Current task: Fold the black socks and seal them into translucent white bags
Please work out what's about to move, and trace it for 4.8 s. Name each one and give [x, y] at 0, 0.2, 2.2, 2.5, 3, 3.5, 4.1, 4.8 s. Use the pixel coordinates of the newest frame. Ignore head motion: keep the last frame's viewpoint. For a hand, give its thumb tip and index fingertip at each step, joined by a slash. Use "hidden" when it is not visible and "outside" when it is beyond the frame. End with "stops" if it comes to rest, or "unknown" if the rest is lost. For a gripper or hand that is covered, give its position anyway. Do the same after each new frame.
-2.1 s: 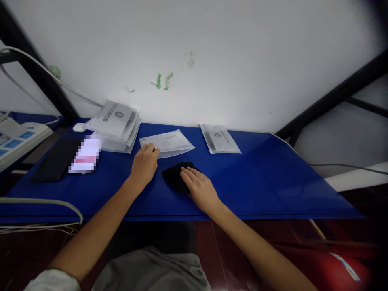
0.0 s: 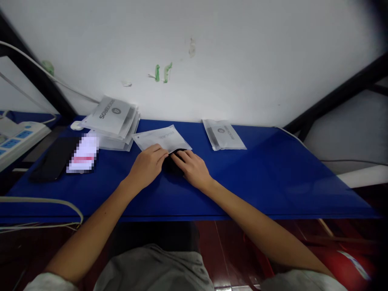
folded black socks: [175, 163] [174, 159] hidden [163, 152] [163, 149] [161, 149] [159, 147] [169, 148]
translucent white logo bag: [162, 141] [160, 141] [162, 144] [162, 144] [162, 145] [160, 145] [157, 143] [169, 148]
left hand: [166, 153]/[169, 156] [170, 155]/[173, 158] [152, 160]/[159, 160] [148, 159]/[153, 158] [147, 163]/[151, 163] [147, 166]/[151, 165] [144, 166]/[150, 165] [141, 152]/[153, 150]

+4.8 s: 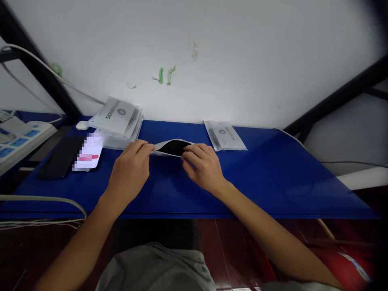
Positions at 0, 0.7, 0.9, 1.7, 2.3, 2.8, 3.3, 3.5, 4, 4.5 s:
left hand: [147, 151]/[158, 150] [146, 150]/[156, 151] [147, 152]/[156, 153] [145, 154]/[149, 152] [145, 156]/[150, 156] [146, 158]/[152, 161] [150, 162]/[156, 165] [145, 161]/[152, 165] [151, 160]/[158, 161] [152, 161]/[159, 161]
right hand: [183, 157]/[180, 158] [176, 153]/[175, 152] [175, 155]/[172, 153] [179, 151]/[177, 155] [180, 152]/[177, 156] [158, 161]/[155, 156] [159, 163]/[157, 165] [165, 162]/[163, 164] [165, 161]/[162, 161] [167, 162]/[164, 164]

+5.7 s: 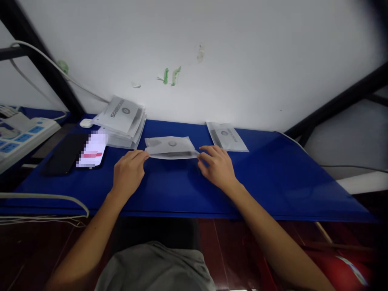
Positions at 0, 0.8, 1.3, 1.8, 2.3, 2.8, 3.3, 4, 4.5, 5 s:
translucent white logo bag: [172, 148] [172, 149] [172, 149] [172, 152] [175, 154] [172, 156] [168, 159] [166, 160] [165, 161] [158, 165]
left hand: [144, 156]/[150, 156] [170, 159]/[166, 143] [170, 161]/[165, 145] [168, 158]/[166, 158] [157, 155]/[154, 146] [152, 152]/[151, 151] [144, 158]/[146, 158] [145, 158]/[144, 153] [137, 159]/[141, 159] [132, 164]/[133, 164]
right hand: [199, 157]/[197, 158] [180, 161]/[181, 145] [181, 161]/[182, 145] [188, 156]/[191, 146] [194, 153]/[195, 146] [195, 153]/[194, 148] [193, 155]/[191, 151] [191, 155]/[189, 151] [190, 155]/[192, 156] [184, 158]/[186, 158]

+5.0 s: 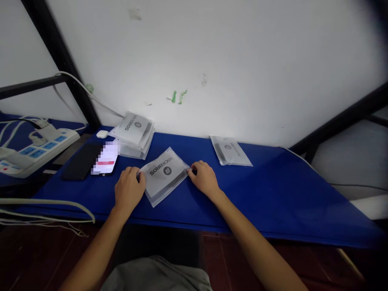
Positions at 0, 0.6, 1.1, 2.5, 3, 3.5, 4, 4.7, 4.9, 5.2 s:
translucent white logo bag: [164, 175] [154, 177] [153, 180] [157, 175] [148, 146] [131, 124] [132, 124] [132, 125] [132, 125] [125, 123]
left hand: [141, 173]/[141, 173] [158, 178]/[157, 167] [138, 177]/[133, 168] [130, 174]/[134, 175] [121, 146]/[125, 148] [110, 129]/[113, 128] [130, 138]/[112, 125] [136, 141]/[129, 129] [136, 140]/[130, 130] [132, 139]/[126, 129]
right hand: [189, 170]/[191, 170] [179, 172]/[180, 171] [180, 172]/[180, 171] [186, 165]/[185, 167] [172, 134]/[172, 135] [150, 130]/[152, 127] [145, 138]/[145, 130] [146, 137]/[146, 129] [146, 136]/[147, 129] [140, 132]/[140, 124]

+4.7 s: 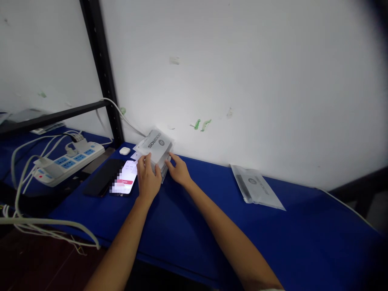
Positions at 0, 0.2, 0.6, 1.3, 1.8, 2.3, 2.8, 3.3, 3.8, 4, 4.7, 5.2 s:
translucent white logo bag: [256, 187] [256, 187] [256, 187] [256, 187] [256, 187] [256, 187] [256, 187] [256, 187] [255, 188] [255, 189] [252, 188] [217, 187]
left hand: [157, 164]/[152, 152] [157, 164]/[153, 153] [154, 162]/[150, 152] [155, 162]/[148, 153] [166, 168]/[165, 158] [193, 197]/[192, 184] [192, 197]/[190, 184] [194, 196]/[191, 184] [194, 197]/[191, 185] [194, 197]/[192, 185] [194, 198]/[191, 186] [196, 196]/[196, 185]
right hand: [166, 160]/[166, 152] [166, 159]/[167, 151] [161, 155]/[162, 146] [163, 160]/[164, 151] [180, 176]/[181, 165] [205, 204]/[208, 191] [218, 200]/[219, 188] [243, 200]/[247, 201] [243, 200]/[244, 201] [240, 200]/[241, 201] [239, 201]/[238, 201] [214, 211]/[214, 214]

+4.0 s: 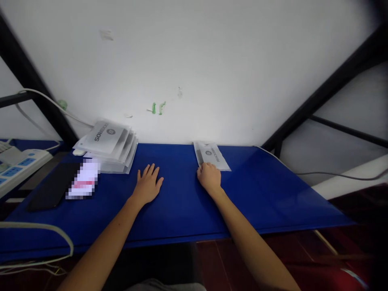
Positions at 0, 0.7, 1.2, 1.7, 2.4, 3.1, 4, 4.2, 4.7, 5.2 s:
translucent white logo bag: [211, 157] [209, 156] [181, 163] [157, 175] [154, 173] [153, 172] [155, 171] [155, 171] [158, 170] [167, 169]
left hand: [162, 177]/[160, 168] [162, 177]/[159, 169] [162, 175]/[162, 166] [165, 178]/[168, 172] [173, 188]/[175, 189] [176, 186]/[174, 186] [175, 185]/[173, 187] [174, 185]/[172, 187] [163, 182]/[163, 185] [145, 181]/[146, 183]
right hand: [200, 168]/[202, 169] [199, 169]/[199, 169] [179, 183]/[180, 185] [178, 196]/[178, 197] [183, 190]/[176, 188] [181, 183]/[176, 186] [180, 183]/[176, 184] [179, 184]/[174, 185] [187, 181]/[182, 184] [196, 177]/[191, 181]

